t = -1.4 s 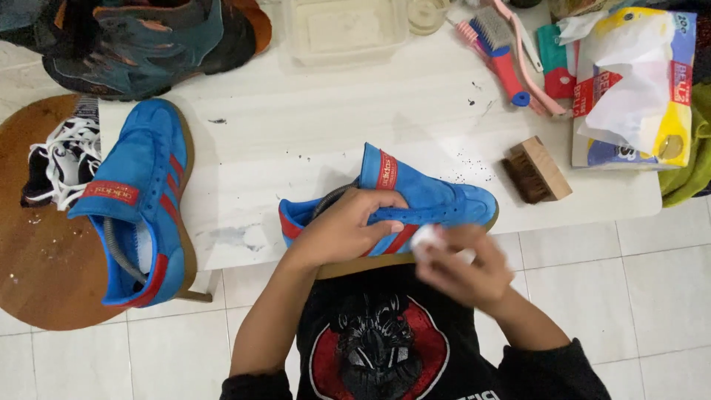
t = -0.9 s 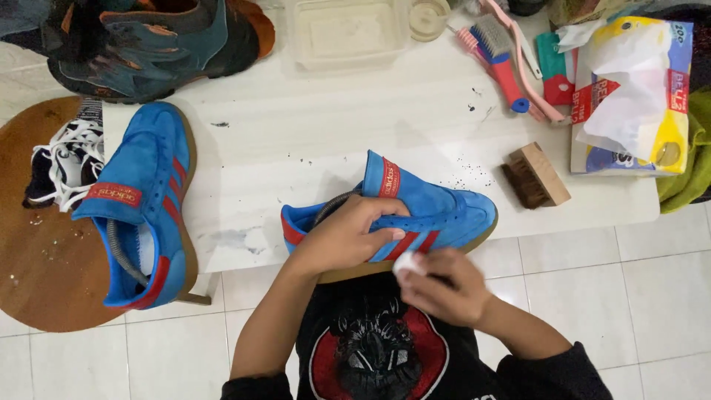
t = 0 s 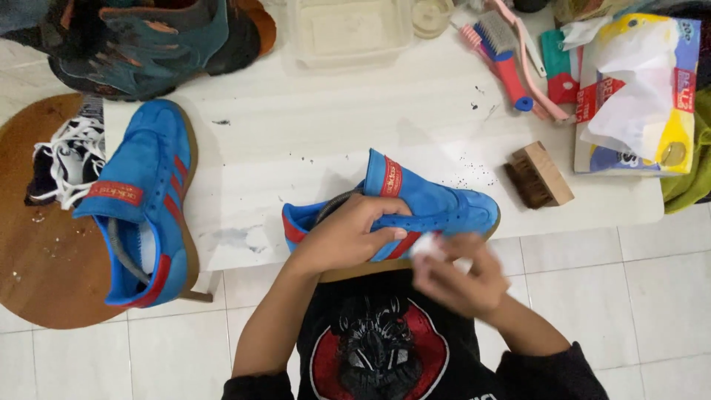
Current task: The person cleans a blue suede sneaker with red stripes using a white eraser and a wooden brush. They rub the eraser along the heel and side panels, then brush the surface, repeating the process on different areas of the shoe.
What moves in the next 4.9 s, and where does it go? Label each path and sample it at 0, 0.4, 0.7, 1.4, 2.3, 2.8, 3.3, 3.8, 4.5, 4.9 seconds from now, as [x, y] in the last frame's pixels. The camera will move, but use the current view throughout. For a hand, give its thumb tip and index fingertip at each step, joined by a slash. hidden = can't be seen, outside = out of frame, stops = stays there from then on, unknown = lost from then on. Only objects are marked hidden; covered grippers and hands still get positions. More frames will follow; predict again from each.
white eraser: [427, 248] [405, 268] [415, 261] [417, 260] [416, 264] [428, 252] [450, 228] [465, 201] [487, 161] [487, 161]
right hand: [419, 269]/[425, 261] [400, 286]/[402, 283] [411, 277]/[414, 269] [412, 277]/[415, 270] [410, 283]/[412, 275] [418, 270]/[425, 263] [444, 245]/[463, 236] [480, 166]/[489, 166] [408, 313]/[414, 275] [417, 297]/[427, 260]

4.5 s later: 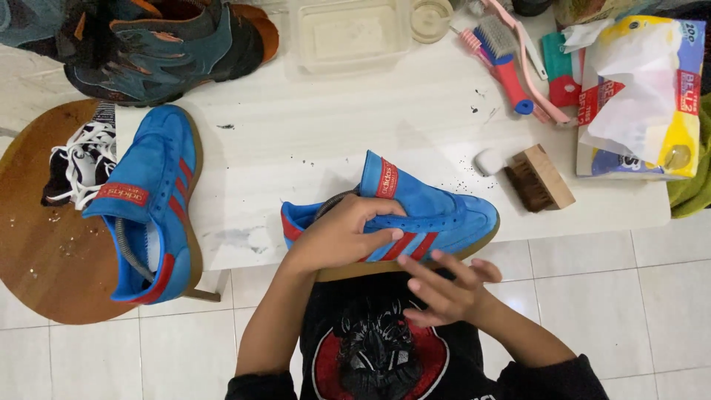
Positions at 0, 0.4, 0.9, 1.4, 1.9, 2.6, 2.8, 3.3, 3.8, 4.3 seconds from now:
right hand: [406, 314]/[411, 277] [417, 299]/[426, 261] [416, 304]/[417, 273] [413, 302]/[420, 269] [413, 295]/[425, 265] [405, 295]/[410, 250] [405, 301]/[404, 261] [423, 287]/[418, 252] [410, 302]/[402, 268] [426, 282]/[423, 246]

